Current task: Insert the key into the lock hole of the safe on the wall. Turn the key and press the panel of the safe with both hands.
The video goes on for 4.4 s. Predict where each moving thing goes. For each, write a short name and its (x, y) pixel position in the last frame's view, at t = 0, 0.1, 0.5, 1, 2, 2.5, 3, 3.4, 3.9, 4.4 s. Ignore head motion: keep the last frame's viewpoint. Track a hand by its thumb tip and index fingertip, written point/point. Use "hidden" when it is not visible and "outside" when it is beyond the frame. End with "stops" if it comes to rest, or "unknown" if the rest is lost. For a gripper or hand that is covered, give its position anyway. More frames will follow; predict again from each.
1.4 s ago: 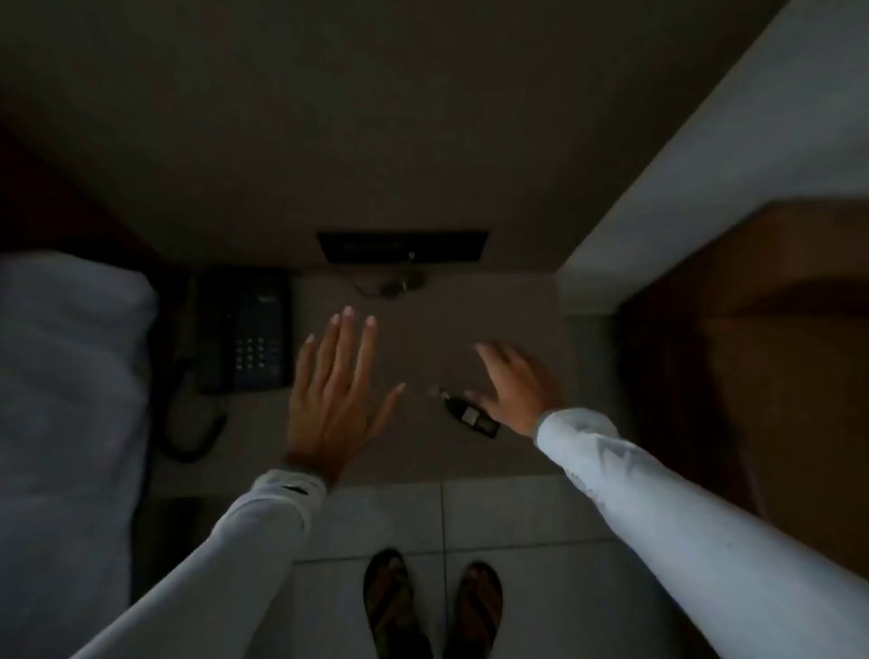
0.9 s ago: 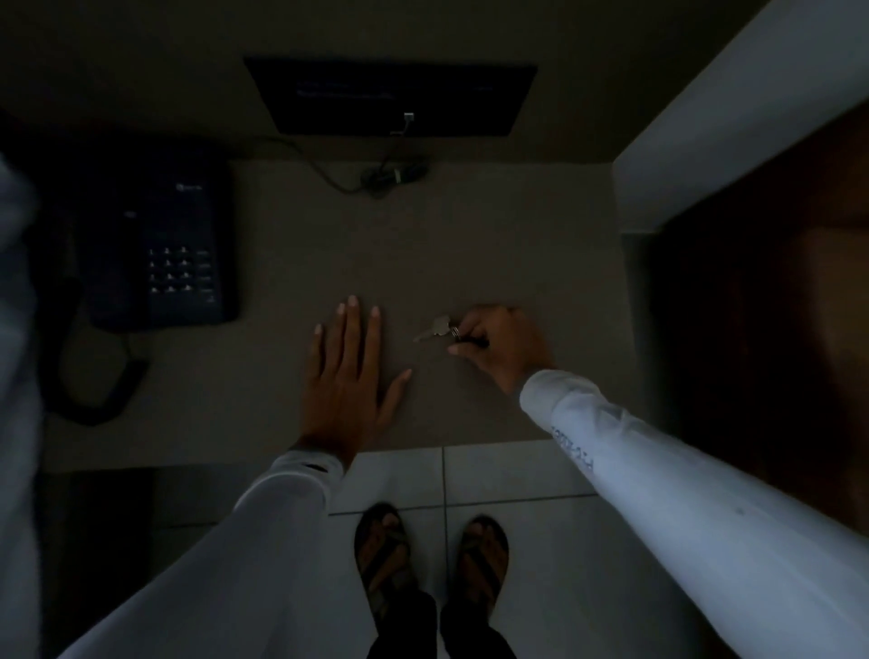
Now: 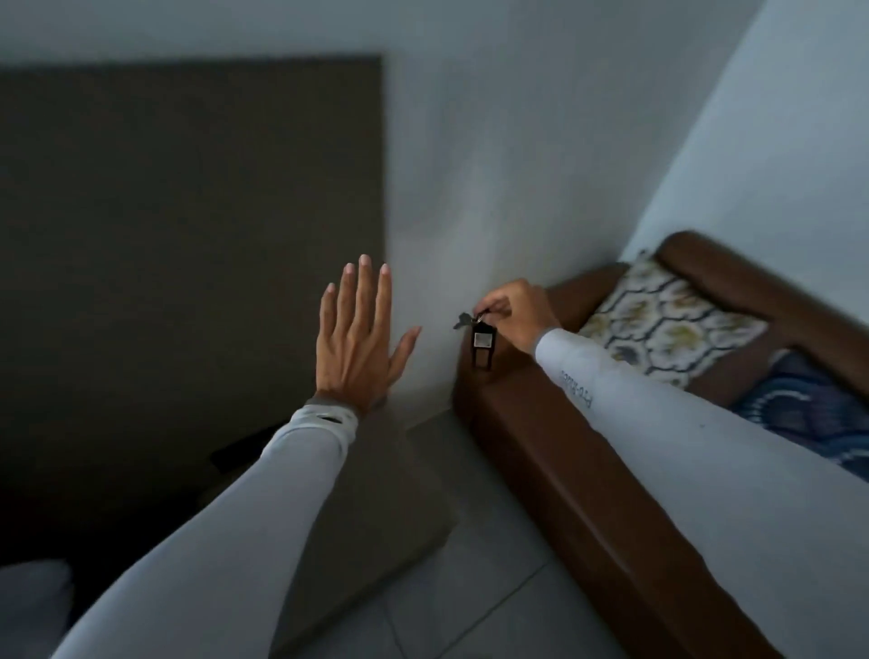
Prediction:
key with black fob tag: (482, 340) (554, 300) outside hidden hidden outside outside outside stops
left hand: (414, 322)/(378, 268) (485, 275)/(452, 211) outside unknown
right hand: (491, 324)/(478, 317) (566, 281)/(552, 272) outside unknown

